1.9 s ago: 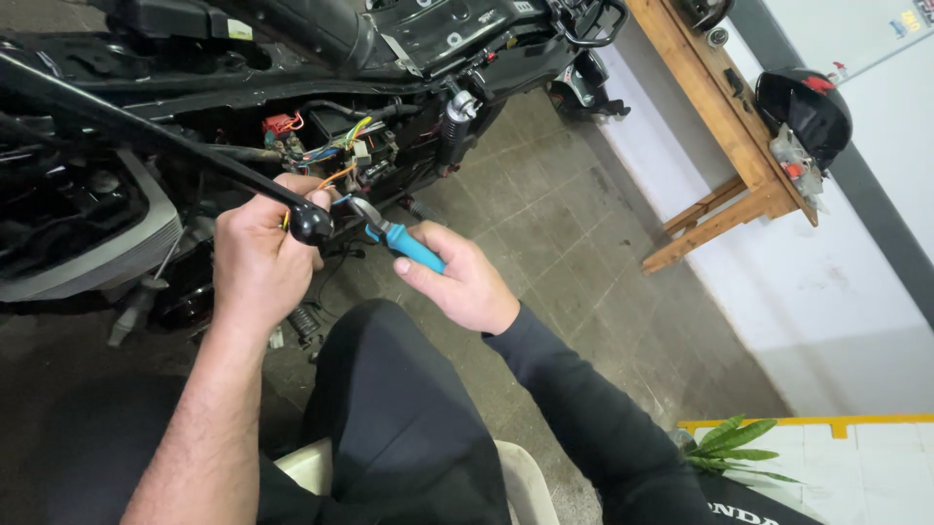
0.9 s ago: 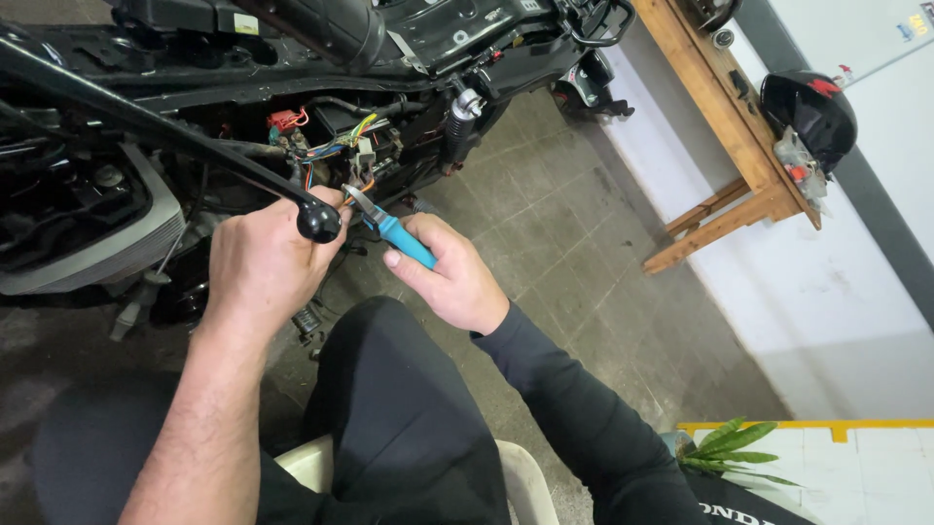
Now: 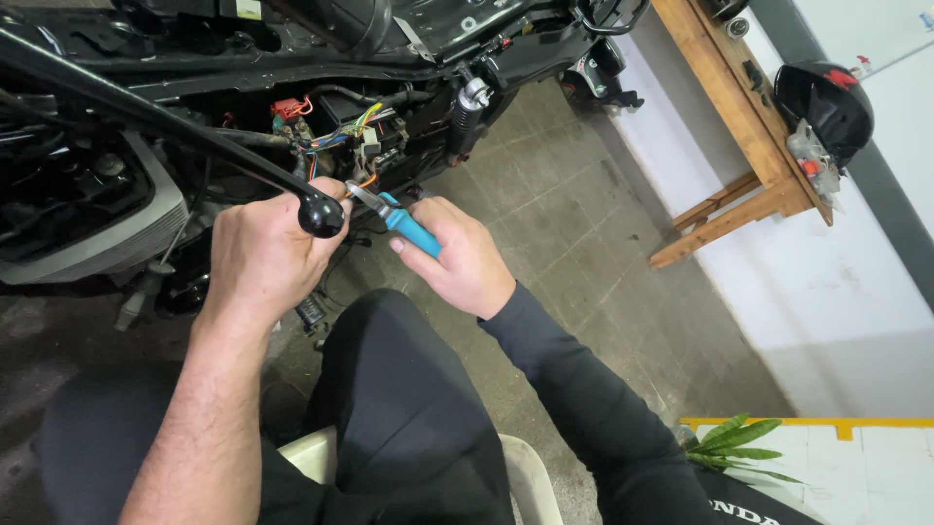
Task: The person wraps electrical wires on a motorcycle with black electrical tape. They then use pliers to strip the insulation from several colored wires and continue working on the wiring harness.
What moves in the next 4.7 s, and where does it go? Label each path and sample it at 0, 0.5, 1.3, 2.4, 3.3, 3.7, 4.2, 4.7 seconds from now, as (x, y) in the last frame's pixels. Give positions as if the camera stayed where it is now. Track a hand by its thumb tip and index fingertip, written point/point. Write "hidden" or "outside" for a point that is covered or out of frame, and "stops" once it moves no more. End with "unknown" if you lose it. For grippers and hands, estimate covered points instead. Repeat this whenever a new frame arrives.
blue-handled cutting pliers: (394, 219) (525, 219) (422, 202) (455, 232) (392, 250) (392, 250) (379, 249) (423, 233)
wiring harness branch with colored wire ends: (347, 191) (345, 189) (352, 204) (349, 206) (348, 232) (341, 234) (333, 230) (314, 193)
white connector with short colored wires: hidden hidden hidden hidden hidden (332, 250) (320, 245) (277, 209)
left hand: (350, 205)/(346, 195) (341, 206)/(344, 184) (346, 214)/(342, 206) (339, 189)/(345, 196) (354, 229)/(346, 228) (373, 247)/(347, 254) (374, 237)/(335, 255) (318, 211)/(308, 194)
right hand: (395, 245)/(413, 228) (524, 217)/(501, 217) (400, 234)/(397, 212) (447, 246)/(434, 233) (388, 272)/(406, 254) (387, 273)/(405, 255) (368, 269)/(375, 261) (420, 238)/(405, 228)

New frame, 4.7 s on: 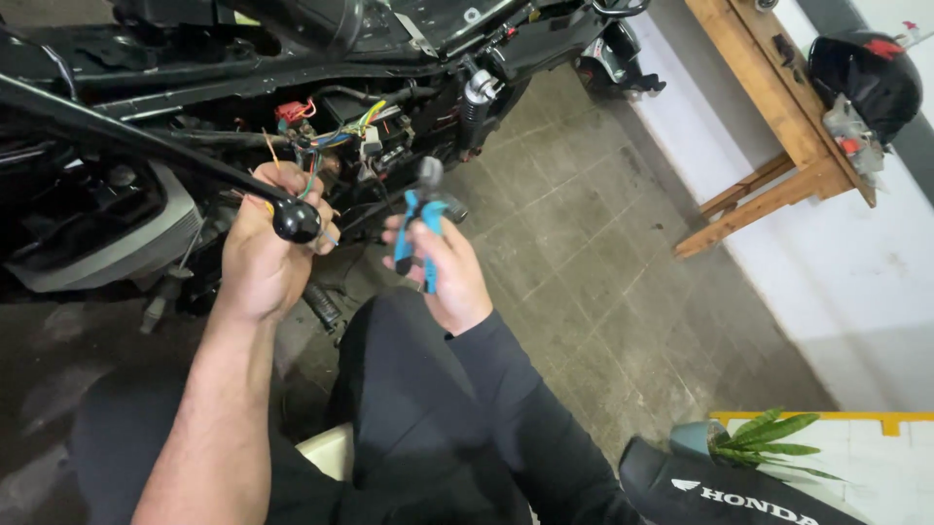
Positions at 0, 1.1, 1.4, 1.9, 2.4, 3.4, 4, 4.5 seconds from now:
blue-handled cutting pliers: (422, 222) (380, 212) (377, 222) (376, 226) (374, 233) (373, 231) (371, 231) (374, 241)
wiring harness branch with colored wire ends: (304, 187) (313, 189) (321, 194) (317, 197) (317, 192) (310, 201) (309, 196) (305, 193)
white connector with short colored wires: (266, 206) (277, 212) (286, 217) (288, 222) (287, 226) (290, 222) (297, 224) hidden
left hand: (309, 205)/(298, 188) (308, 194)/(316, 197) (319, 204)/(318, 216) (323, 208)/(325, 201) (326, 211)/(317, 198) (325, 203)/(325, 194) (330, 207)/(316, 191) (351, 226)/(337, 220)
right hand: (419, 228)/(404, 217) (380, 237)/(380, 216) (372, 248)/(376, 228) (370, 252)/(371, 237) (367, 254)/(373, 246) (364, 254)/(362, 251) (362, 253)/(377, 264) (366, 260)/(385, 254)

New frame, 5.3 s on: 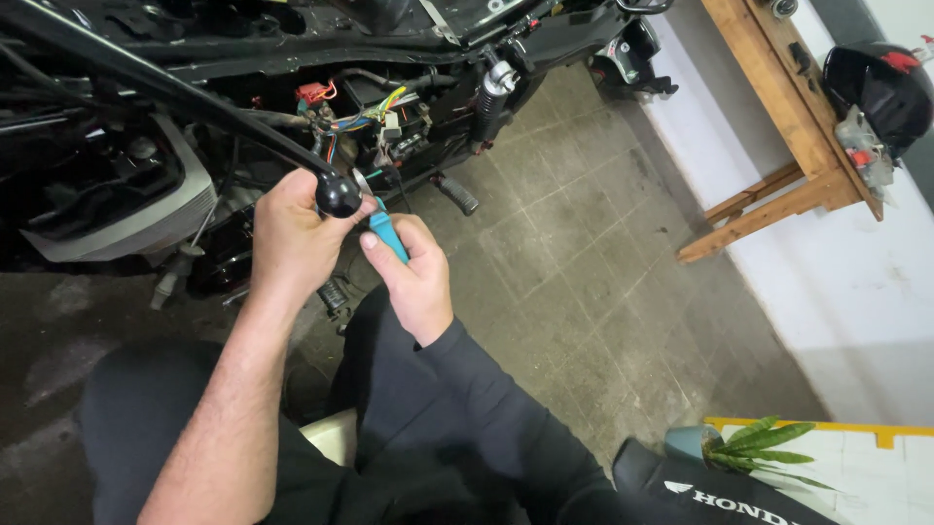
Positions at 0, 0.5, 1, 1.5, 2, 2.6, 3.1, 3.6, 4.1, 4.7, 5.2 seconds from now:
blue-handled cutting pliers: (379, 222) (425, 208) (398, 240) (382, 235) (385, 228) (374, 227) (487, 206) (469, 376) (475, 401) (455, 414) hidden
wiring harness branch with colored wire ends: (321, 166) (305, 178) (316, 170) (320, 170) (321, 168) (318, 171) (306, 193) stops
white connector with short colored wires: hidden hidden hidden hidden hidden hidden (263, 213) (246, 231) (292, 311) (324, 320) (345, 316)
left hand: (367, 201)/(352, 196) (342, 179)/(301, 205) (324, 170)/(332, 171) (345, 186)/(341, 182) (359, 203)/(350, 193) (355, 200)/(347, 199) (212, 162)/(271, 126) (72, 191)/(228, 111) (246, 261)/(305, 279) (309, 273)/(342, 288) (277, 284)/(337, 258)
right hand: (366, 240)/(374, 238) (396, 230)/(403, 222) (393, 264)/(379, 241) (378, 259)/(363, 242) (379, 250)/(389, 241) (364, 247)/(367, 247) (503, 200)/(476, 199) (477, 395)/(474, 382) (468, 405)/(468, 405) (453, 413)/(461, 420) (397, 333)/(391, 304)

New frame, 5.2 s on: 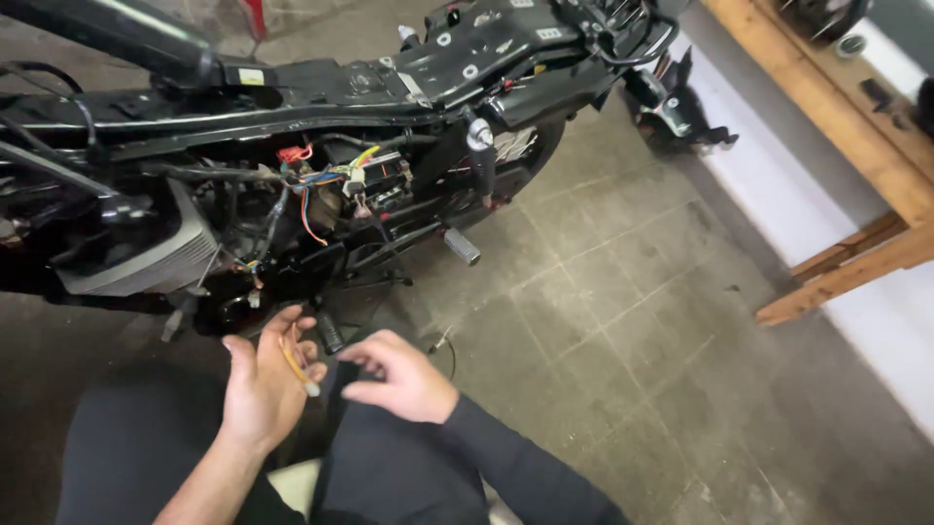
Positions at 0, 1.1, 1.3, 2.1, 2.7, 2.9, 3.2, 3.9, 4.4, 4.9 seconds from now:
wiring harness branch with colored wire ends: (263, 251) (278, 263) (278, 253) (284, 255) (274, 277) (281, 281) (285, 281) (269, 279) stops
white connector with short colored wires: (298, 369) (366, 225) (341, 238) (330, 244) (322, 263) (325, 268) (323, 275) (311, 249) (320, 249) (321, 248)
left hand: (218, 338)/(299, 311) (275, 268)/(275, 260) (276, 260)/(275, 251) (279, 257)/(282, 258) (271, 249)/(290, 249) (290, 257)/(297, 247) (296, 259)/(301, 254) (279, 251)/(274, 244) stops
right hand: (354, 387)/(351, 356) (383, 208)/(378, 198) (355, 224)/(351, 216) (335, 233)/(328, 225) (327, 242)/(324, 238) (323, 245)/(323, 242) (316, 247)/(318, 249) (333, 247)/(322, 246) (321, 257)/(321, 247) (320, 251)/(319, 248)

